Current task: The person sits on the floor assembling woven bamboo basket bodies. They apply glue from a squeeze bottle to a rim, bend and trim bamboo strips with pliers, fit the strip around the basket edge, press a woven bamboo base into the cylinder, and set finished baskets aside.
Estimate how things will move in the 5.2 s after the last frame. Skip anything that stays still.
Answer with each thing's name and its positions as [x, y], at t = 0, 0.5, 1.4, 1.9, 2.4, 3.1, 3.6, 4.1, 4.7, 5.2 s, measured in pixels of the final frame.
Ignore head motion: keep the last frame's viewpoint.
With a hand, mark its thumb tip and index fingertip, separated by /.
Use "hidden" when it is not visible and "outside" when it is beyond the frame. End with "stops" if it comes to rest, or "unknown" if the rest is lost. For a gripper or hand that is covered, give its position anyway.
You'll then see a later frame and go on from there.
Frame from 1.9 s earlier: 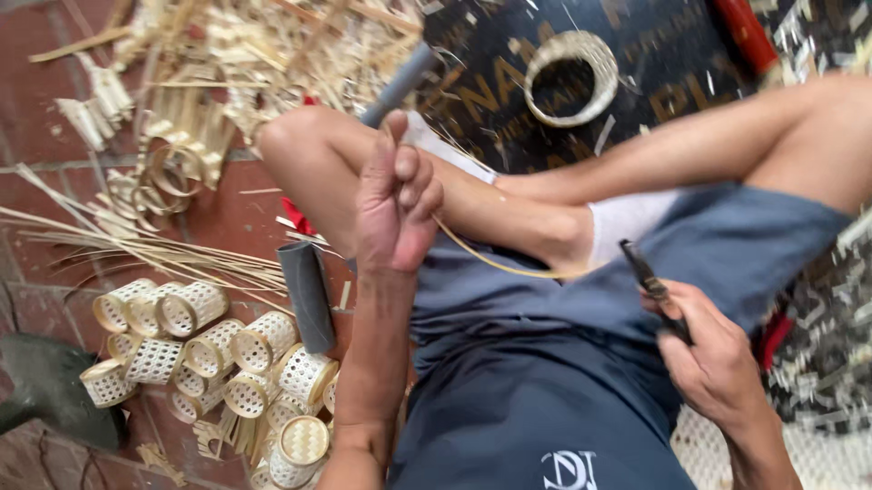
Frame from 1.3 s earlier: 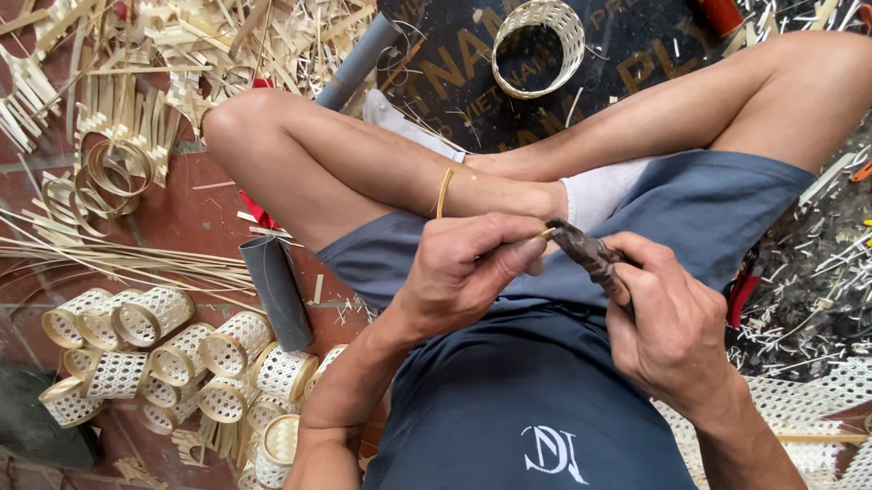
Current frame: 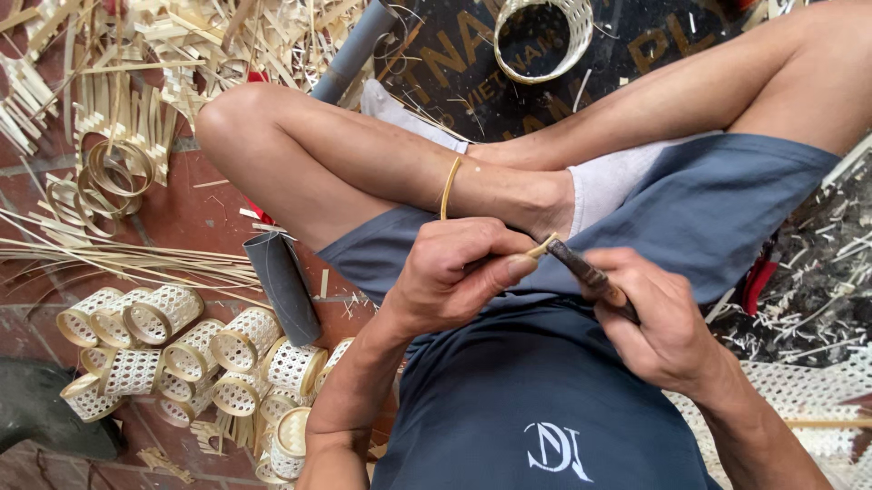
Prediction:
thin bamboo strip: [451, 174] [454, 179] [572, 219] [762, 174] [743, 201] [699, 156] [642, 100] [562, 10] [572, 4] [569, 8]
dark metal pliers: [593, 278] [581, 285] [818, 285] stops
woven bamboo basket cylinder: [544, 34] [544, 34] [544, 34] [544, 34] [544, 34] [544, 34] [544, 34] [554, 53] stops
left hand: [531, 263]/[529, 254] [543, 270]/[530, 262] [388, 131]/[421, 134] [518, 60]/[494, 46] [591, 18]/outside [533, 27]/[514, 27] [453, 91]/[472, 67] [513, 122]/[533, 106] [535, 106]/[550, 91] [534, 82]/[529, 80]
right hand: [606, 309]/[608, 298] [594, 323]/[608, 318] [721, 204]/[703, 179] outside outside [863, 171]/[831, 169] [823, 67]/[785, 71] [583, 128]/[578, 110] [583, 127]/[587, 111] [587, 125]/[589, 109]

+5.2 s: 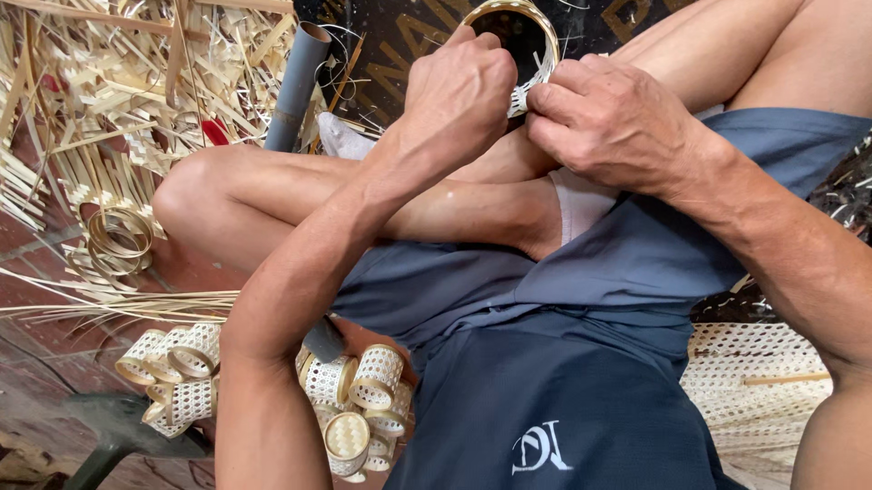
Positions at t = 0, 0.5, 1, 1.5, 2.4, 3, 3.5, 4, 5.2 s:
thin bamboo strip: [515, 5] [507, 6] [502, 5] [496, 9] [506, 9] [509, 1] outside outside [514, 23]
woven bamboo basket cylinder: [512, 54] [507, 59] [505, 42] [492, 21] outside [503, 20] [503, 22] [512, 25] [508, 57]
left hand: [494, 88]/[488, 87] [483, 111]/[493, 100] [489, 116]/[495, 60] [474, 124]/[484, 97] [477, 107]/[480, 78] [487, 126]/[506, 86] [489, 126]/[508, 86] [448, 96]/[443, 78] [463, 78]/[452, 77]
right hand: [554, 141]/[554, 124] [550, 135]/[547, 116] [510, 91]/[517, 90] [514, 88]/[521, 89] [519, 81]/[520, 78] [584, 15]/outside [536, 97]/[524, 72] [543, 110]/[552, 104] [520, 130]/[541, 125]

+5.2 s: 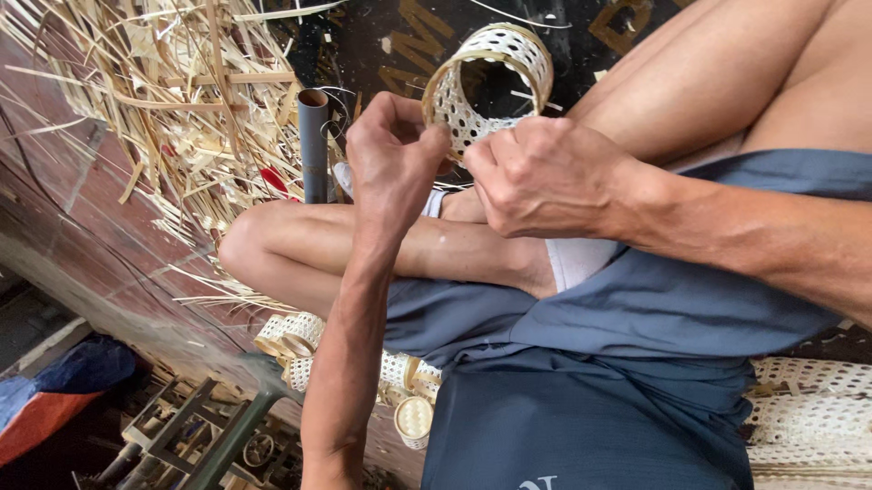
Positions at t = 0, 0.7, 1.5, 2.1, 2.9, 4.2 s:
thin bamboo strip: [484, 56] [479, 56] [482, 57] [484, 52] [494, 63] [453, 63]
woven bamboo basket cylinder: [489, 88] [488, 91] [491, 91] [491, 92] [496, 83] [460, 88]
left hand: [441, 122]/[429, 122] [448, 124]/[431, 128] [436, 132]/[432, 125] [432, 140]/[401, 109] [469, 190]/[476, 161] [456, 187]/[450, 153]
right hand: [503, 174]/[525, 168] [503, 166]/[521, 157] [494, 173]/[515, 163] [501, 178]/[526, 164] [534, 140]/[519, 125] [573, 109]/[580, 65]

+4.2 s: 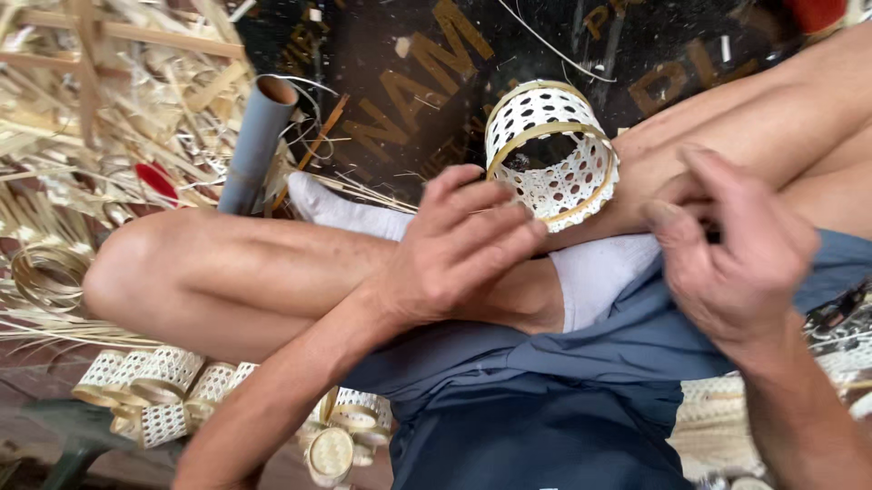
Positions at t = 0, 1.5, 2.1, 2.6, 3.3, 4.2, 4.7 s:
thin bamboo strip: [548, 128] [490, 72] [495, 90] [507, 183] [583, 243] [637, 312] [640, 330]
woven bamboo basket cylinder: [550, 154] [505, 126] [507, 142] [496, 188] [549, 256] [592, 328] [598, 349]
left hand: [523, 246]/[542, 220] [461, 151]/[449, 111] [468, 167]/[449, 142] [508, 263]/[430, 147] [548, 291]/[537, 218] [570, 368]/[583, 325] [577, 372]/[603, 374]
right hand: [644, 190]/[667, 159] [551, 115]/[553, 92] [548, 143]/[560, 109] [562, 158]/[547, 130] [603, 288]/[610, 263] [657, 335]/[663, 314] [651, 368]/[661, 341]

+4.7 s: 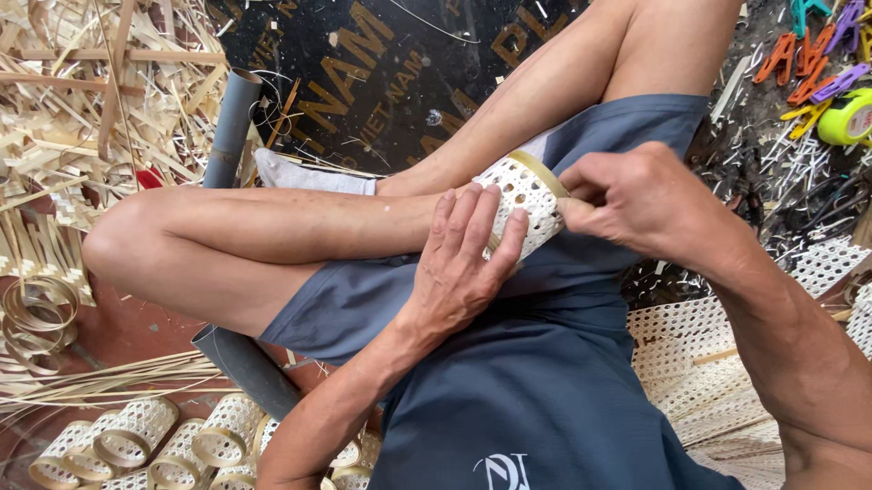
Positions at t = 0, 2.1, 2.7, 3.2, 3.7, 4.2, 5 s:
thin bamboo strip: [542, 171] [373, 12] [388, 31] [413, 30] [398, 34] [416, 19] [420, 29]
woven bamboo basket cylinder: [518, 204] [391, 56] [407, 67] [427, 69] [416, 72] [431, 59] [444, 91]
round woven bamboo base: hidden hidden [453, 50] [426, 76] [477, 61] hidden hidden
left hand: [516, 254]/[521, 213] [348, 64]/[348, 53] [381, 82]/[362, 55] [380, 87]/[380, 62] [377, 87]/[374, 63] [381, 62]/[382, 30] [403, 46]/[403, 48]

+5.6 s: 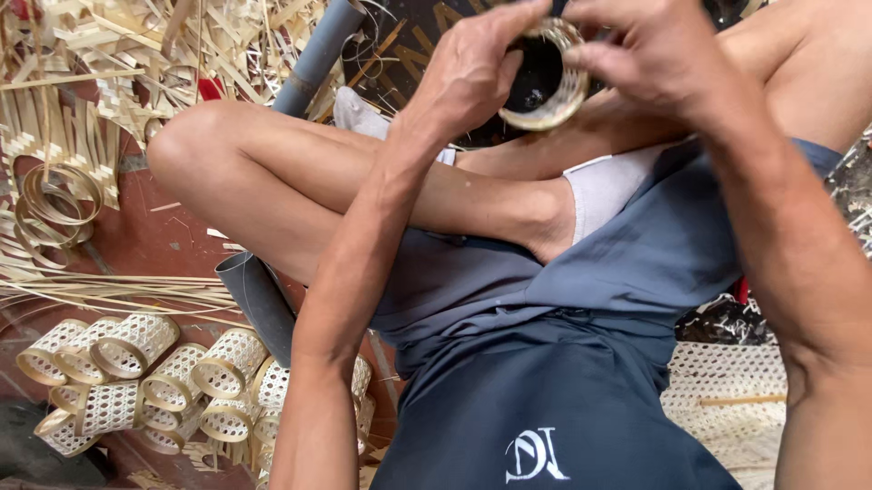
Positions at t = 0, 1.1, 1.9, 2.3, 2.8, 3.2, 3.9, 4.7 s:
thin bamboo strip: [556, 27] [525, 7] outside outside [531, 3] [528, 5] [528, 20] [527, 18]
woven bamboo basket cylinder: [542, 75] [530, 52] [528, 48] [532, 52] [533, 55] [530, 59] [527, 71] [527, 71]
round woven bamboo base: hidden hidden outside [534, 57] [533, 59] [530, 60] [526, 74] [527, 73]
left hand: [516, 50]/outside [484, 63]/[485, 35] [484, 73]/[476, 34] [493, 78]/[483, 34] [501, 84]/[486, 33] [497, 83]/[485, 36] [492, 92]/[481, 44] [512, 94]/[486, 19]
right hand: [575, 55]/[573, 29] [566, 67]/[580, 51] outside [572, 56]/[576, 31] [567, 64]/[580, 34] [569, 60]/[581, 35] [561, 72]/[577, 38] [538, 76]/[552, 27]

